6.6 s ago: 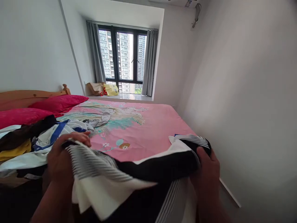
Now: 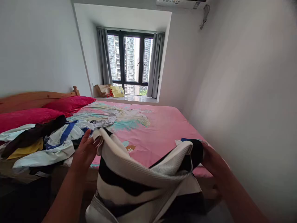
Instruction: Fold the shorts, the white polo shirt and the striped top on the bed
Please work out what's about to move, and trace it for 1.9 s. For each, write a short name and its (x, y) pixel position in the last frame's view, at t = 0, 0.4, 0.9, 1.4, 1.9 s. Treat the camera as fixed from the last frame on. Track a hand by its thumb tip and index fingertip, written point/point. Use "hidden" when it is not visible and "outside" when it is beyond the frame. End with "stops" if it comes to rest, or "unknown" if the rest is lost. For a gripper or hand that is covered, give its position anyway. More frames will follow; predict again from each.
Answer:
black and white striped top: (146, 183) (146, 158) (145, 159) (146, 159) (144, 160)
left hand: (90, 139)/(88, 133) (110, 172)/(109, 170) (123, 160)/(122, 154) (128, 173)/(129, 169) (104, 174)/(103, 173)
right hand: (203, 144)/(196, 143) (178, 175)/(179, 173) (169, 169)/(168, 162) (169, 165)/(167, 161) (183, 170)/(186, 173)

